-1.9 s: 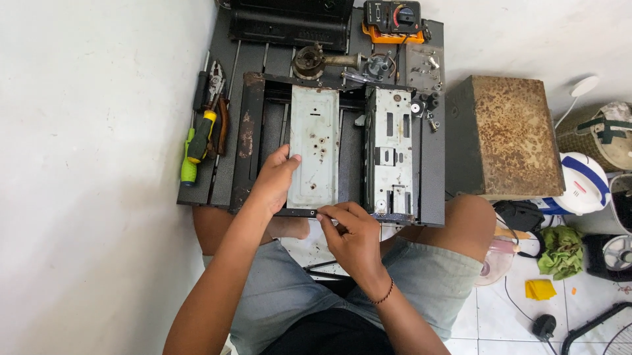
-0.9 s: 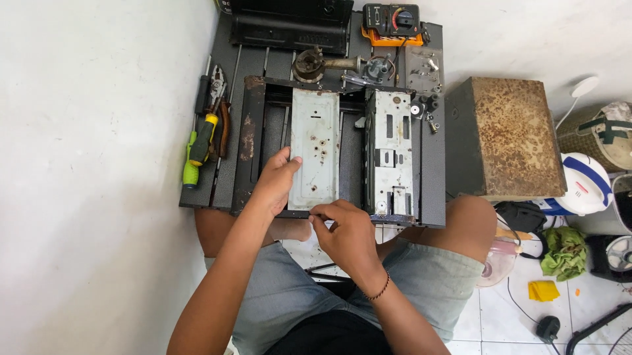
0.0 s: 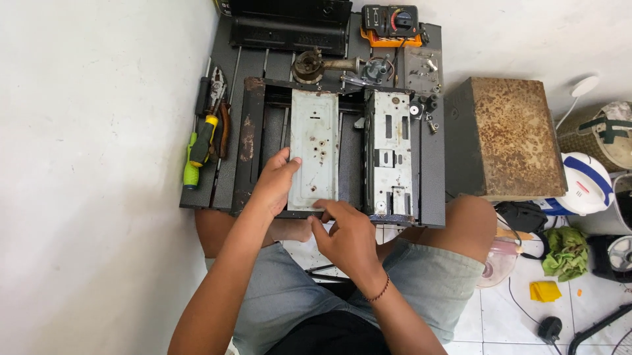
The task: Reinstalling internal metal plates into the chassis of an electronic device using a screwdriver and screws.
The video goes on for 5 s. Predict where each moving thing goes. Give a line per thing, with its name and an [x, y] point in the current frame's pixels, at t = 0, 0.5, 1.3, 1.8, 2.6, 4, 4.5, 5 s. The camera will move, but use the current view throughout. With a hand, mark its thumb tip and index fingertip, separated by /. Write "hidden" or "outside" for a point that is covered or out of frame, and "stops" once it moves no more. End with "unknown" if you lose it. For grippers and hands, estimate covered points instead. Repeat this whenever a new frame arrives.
yellow and black screwdriver: [203, 141] [203, 141] [199, 155] [347, 115] [350, 187] [327, 205] [329, 201] [334, 200]
left hand: [292, 160]/[293, 152] [300, 158]/[303, 148] [299, 154]/[303, 154] [304, 156]/[311, 145] [304, 156]/[310, 148] [301, 156]/[305, 148] [307, 157]/[311, 148] [304, 157]/[311, 148]
right hand: [313, 218]/[314, 206] [311, 219]/[317, 218] [207, 133]/[212, 141] [321, 133]/[336, 89] [341, 203]/[371, 154] [318, 215]/[317, 183] [336, 207]/[316, 177] [325, 212]/[327, 176]

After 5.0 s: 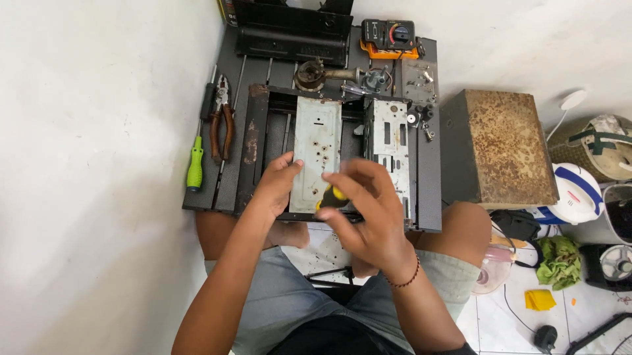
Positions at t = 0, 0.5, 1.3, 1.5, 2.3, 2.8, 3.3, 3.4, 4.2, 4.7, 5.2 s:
yellow and black screwdriver: [333, 197] [335, 195] [332, 205] [330, 200] [327, 207] [328, 205] [339, 200] [384, 194] [418, 157] stops
right hand: [325, 209]/[326, 175] [319, 205]/[317, 188] [318, 213]/[320, 186] [325, 208]/[319, 183] [322, 212]/[316, 189] [333, 208]/[316, 188] [331, 213]/[334, 181] [370, 207]/[417, 166] [408, 160]/[428, 149] [368, 137]/[378, 120] [334, 119]/[361, 85]

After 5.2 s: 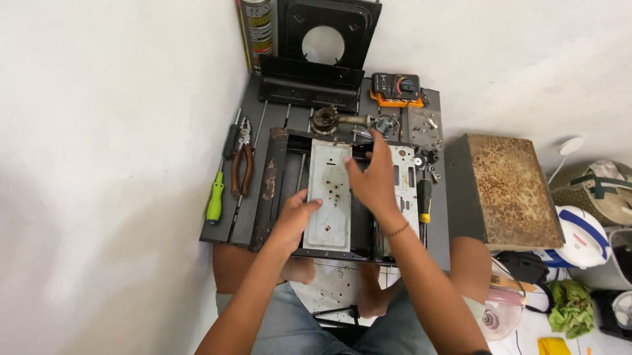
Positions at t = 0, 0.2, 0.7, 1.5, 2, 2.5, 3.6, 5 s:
left hand: [324, 200]/[323, 190] [327, 199]/[315, 191] [294, 164]/[271, 125] [295, 152]/[294, 123] [325, 158]/[312, 131] [326, 157]/[313, 130] [291, 258]/[279, 208] [289, 238]/[280, 215]
right hand: [346, 161]/[371, 131] [341, 170]/[362, 158] [344, 165]/[341, 164] [342, 164]/[342, 162] [342, 163]/[339, 162] [343, 162]/[340, 162] [347, 163]/[347, 164] [346, 164]/[348, 166]

